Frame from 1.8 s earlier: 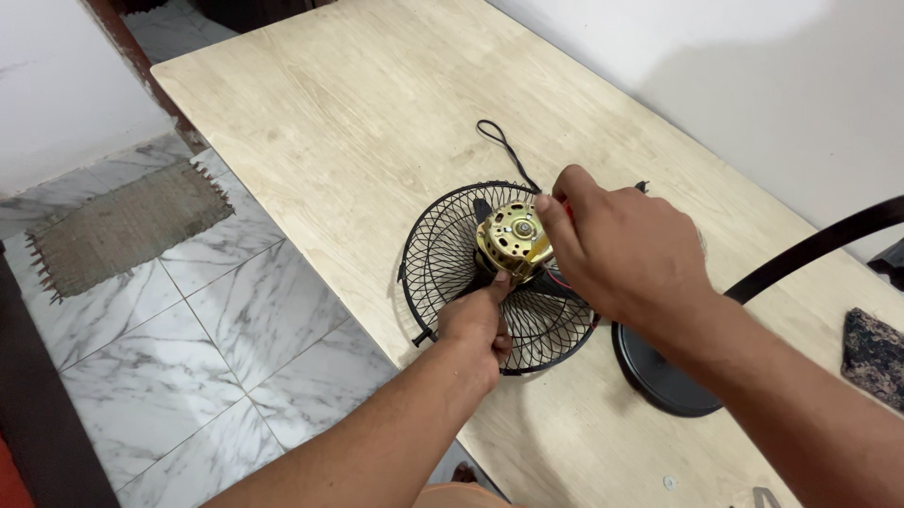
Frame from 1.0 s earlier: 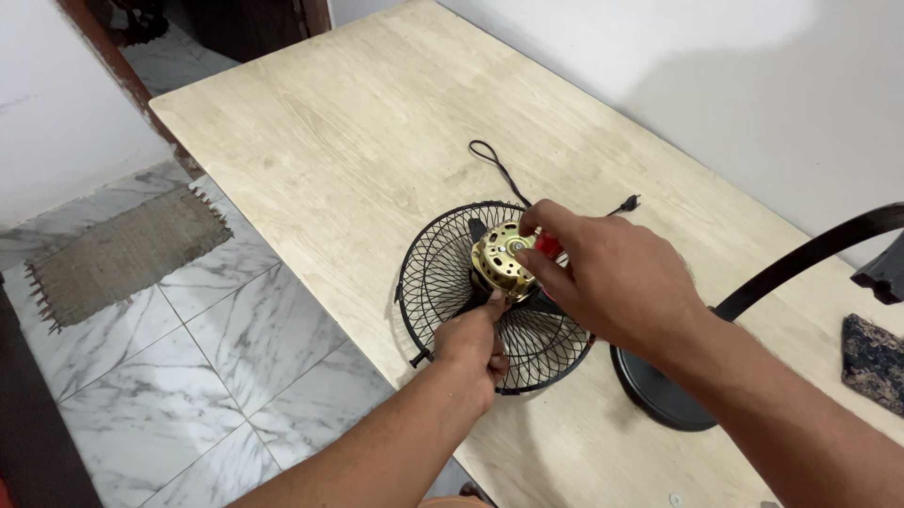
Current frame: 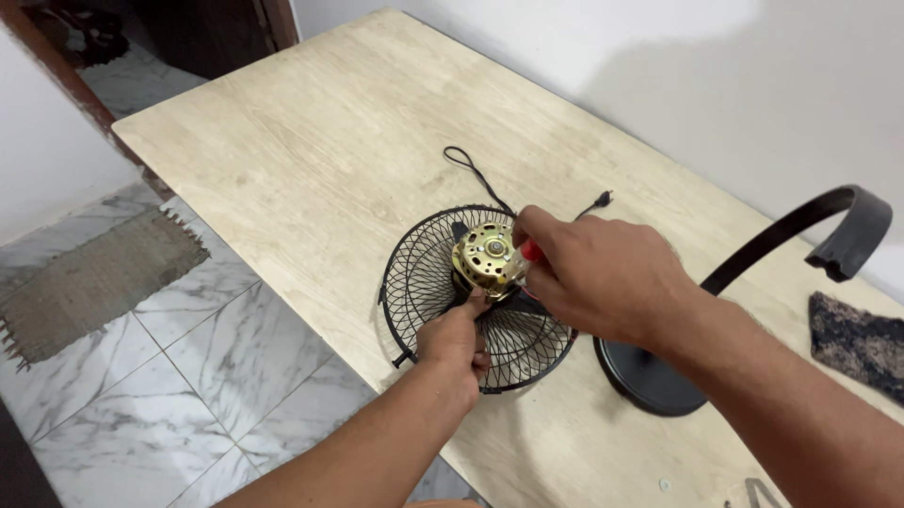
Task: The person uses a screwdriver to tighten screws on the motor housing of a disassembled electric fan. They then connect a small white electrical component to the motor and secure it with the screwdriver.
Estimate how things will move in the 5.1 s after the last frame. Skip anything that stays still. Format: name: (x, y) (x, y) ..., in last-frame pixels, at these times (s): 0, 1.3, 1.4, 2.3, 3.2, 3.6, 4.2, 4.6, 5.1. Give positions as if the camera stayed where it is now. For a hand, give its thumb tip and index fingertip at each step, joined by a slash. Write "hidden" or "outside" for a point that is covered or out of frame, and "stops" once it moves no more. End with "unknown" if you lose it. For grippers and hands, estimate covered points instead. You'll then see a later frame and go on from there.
red and yellow screwdriver: (524, 258) (506, 255) (509, 252) (509, 251) (511, 239) (527, 241) (522, 262) (533, 250) (523, 258)
right hand: (534, 273)/(533, 243) (496, 262)/(491, 234) (487, 266)/(507, 241) (511, 256)/(495, 239) (491, 249)/(509, 233) (507, 234)/(518, 222) (516, 231)/(537, 240) (534, 256)/(540, 227) (509, 277)/(515, 253)

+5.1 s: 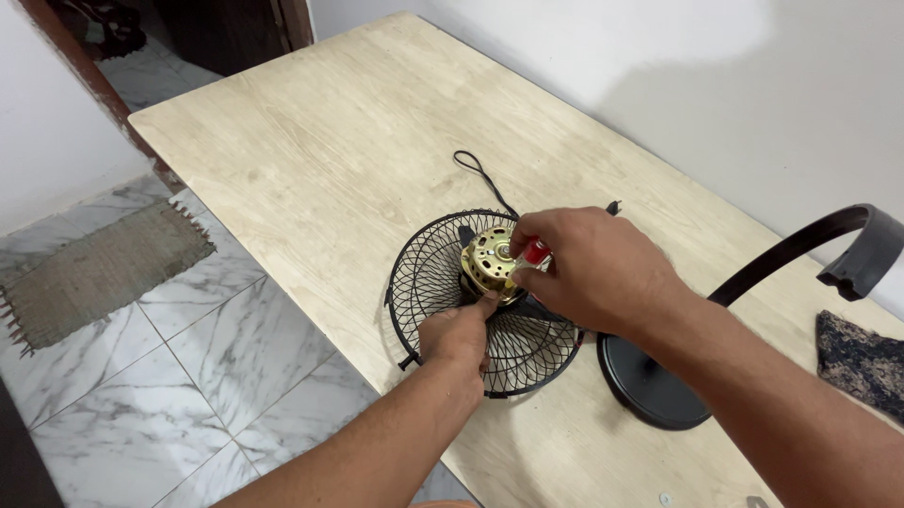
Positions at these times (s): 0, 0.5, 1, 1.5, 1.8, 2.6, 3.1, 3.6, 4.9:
red and yellow screwdriver: (528, 260) (530, 258) (532, 248) (539, 249) (531, 244) (533, 243) (509, 244) (512, 260) (506, 252)
right hand: (514, 279)/(521, 254) (524, 277)/(527, 257) (511, 261)/(535, 247) (513, 244)/(557, 262) (528, 246)/(543, 235) (515, 237)/(541, 250) (504, 240)/(510, 232) (507, 236)/(515, 233) (500, 255)/(493, 227)

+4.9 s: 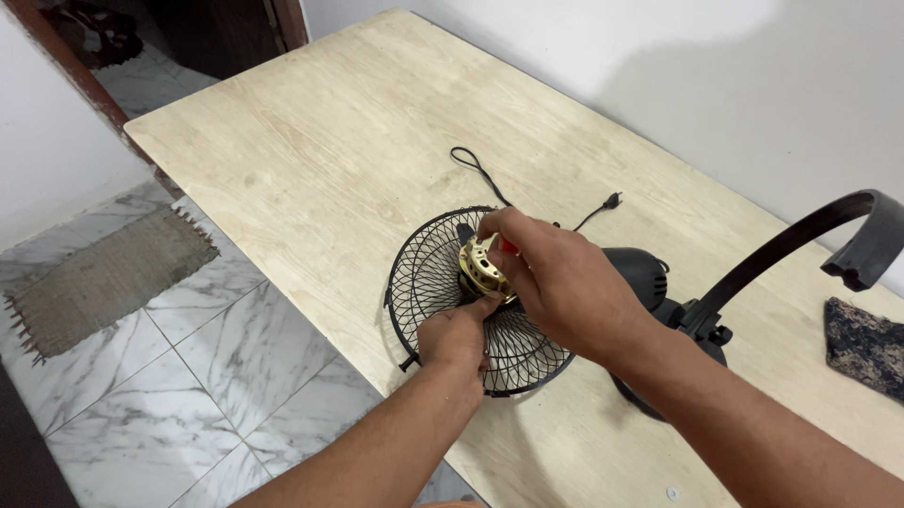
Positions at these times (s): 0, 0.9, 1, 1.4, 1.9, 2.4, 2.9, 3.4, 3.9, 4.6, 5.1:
red and yellow screwdriver: (504, 250) (528, 250) (525, 250) (520, 246) (519, 255) (517, 246) (517, 245) (521, 247) (531, 255) (520, 258) (523, 267)
left hand: (498, 295)/(493, 316) (495, 296)/(482, 320) (495, 296)/(482, 320) (496, 298)/(481, 321) (499, 295)/(482, 320) (484, 289)/(484, 306) (494, 289)/(484, 312) (493, 294)/(478, 318) stops
right hand: (497, 253)/(490, 224) (516, 259)/(515, 212) (507, 259)/(514, 222) (511, 251)/(506, 210) (494, 262)/(510, 227) (508, 259)/(494, 205) (509, 253)/(500, 205) (503, 259)/(511, 228) (505, 263)/(512, 226) (491, 268)/(509, 223) (515, 280)/(510, 243)

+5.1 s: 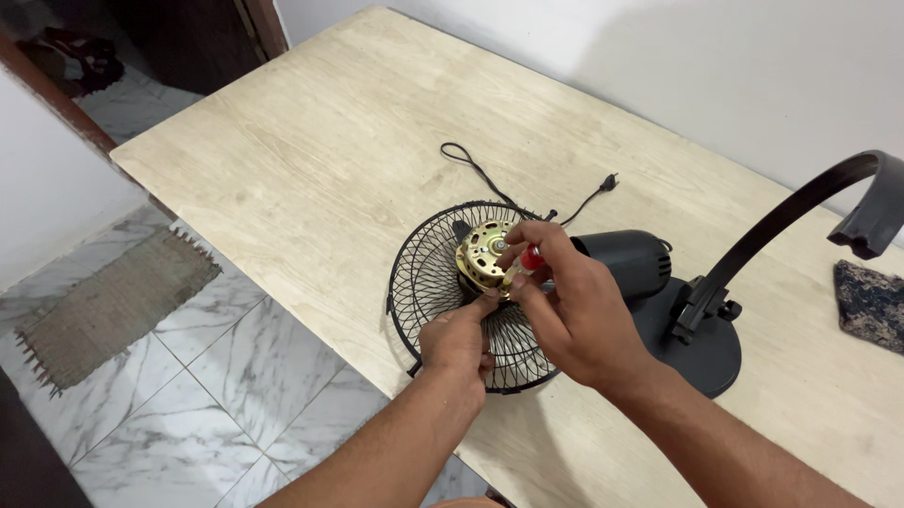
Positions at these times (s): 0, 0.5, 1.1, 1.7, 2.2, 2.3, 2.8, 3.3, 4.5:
red and yellow screwdriver: (527, 264) (530, 257) (524, 257) (512, 254) (513, 241) (513, 240) (508, 247) (494, 247) (476, 228)
left hand: (496, 291)/(487, 317) (491, 294)/(477, 315) (486, 297)/(479, 316) (486, 291)/(473, 307) (472, 279)/(456, 294) (474, 281)/(456, 298) (481, 289)/(458, 305) (481, 288)/(455, 300) (479, 289)/(452, 301)
right hand: (520, 278)/(511, 241) (515, 269)/(522, 231) (499, 259)/(529, 236) (492, 259)/(513, 223) (493, 244)/(520, 229) (492, 242)/(517, 228) (482, 249)/(514, 235) (472, 249)/(500, 230) (466, 229)/(479, 206)

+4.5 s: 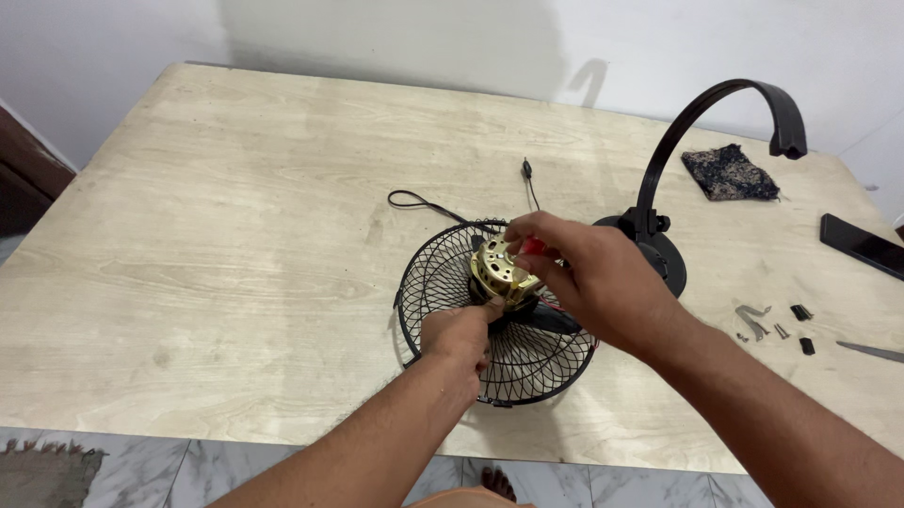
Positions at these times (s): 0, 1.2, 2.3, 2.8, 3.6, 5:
red and yellow screwdriver: (527, 253) (530, 252) hidden (519, 302) (546, 295) (526, 289)
left hand: (503, 302)/(490, 327) (504, 296)/(514, 322) (510, 302)/(522, 325) (510, 300)/(523, 328) (499, 297)/(511, 323) (504, 296)/(520, 325)
right hand: (522, 259)/(513, 231) (529, 261)/(523, 238) (553, 288)/(554, 298) (545, 299)/(548, 307) (546, 315)/(535, 291) (551, 290)/(529, 291)

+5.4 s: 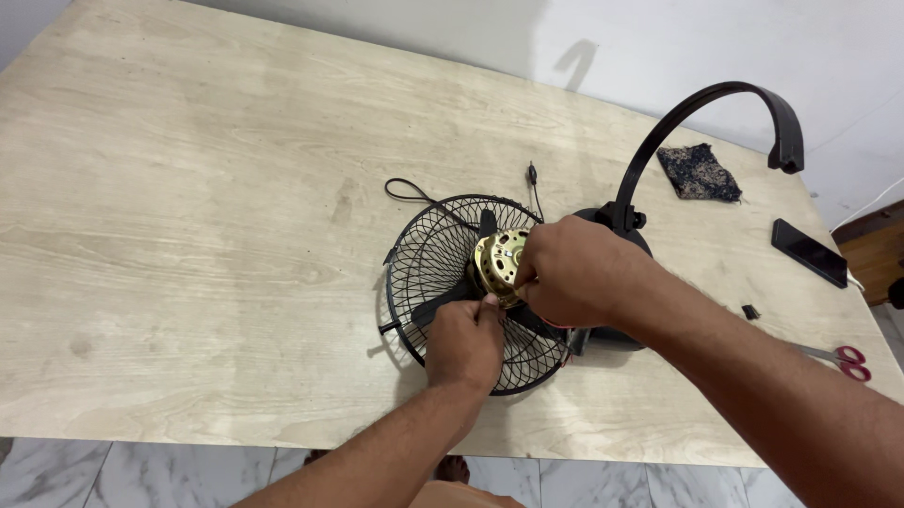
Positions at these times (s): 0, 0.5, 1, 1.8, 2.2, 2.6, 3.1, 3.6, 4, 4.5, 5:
red and yellow screwdriver: (520, 294) (528, 286) (536, 278) (529, 287) (549, 355) (595, 392) (676, 376) (649, 361) (694, 348) (612, 322) (596, 328)
black plastic motor cover: (610, 332) (610, 332) (610, 332) (610, 332) (610, 332) (610, 332) (610, 332) (629, 316) (612, 322) (636, 316) (636, 316)
left hand: (493, 297)/(503, 329) (495, 294)/(503, 325) (490, 289)/(480, 287) (483, 284)/(485, 293) (484, 331)/(483, 343) (555, 368)/(561, 389) (615, 358)/(591, 358) (649, 352)/(595, 326) (617, 309)/(572, 302) (442, 228)/(397, 233) (423, 227)/(426, 261)
right hand: (541, 290)/(535, 293) (538, 286)/(539, 287) (552, 300)/(524, 282) (526, 302)/(530, 287) (541, 363)/(543, 358) (591, 396)/(580, 401) (651, 358)/(649, 363) (648, 311)/(630, 328) (659, 326)/(656, 351) (585, 309)/(565, 335) (553, 306)/(571, 340)

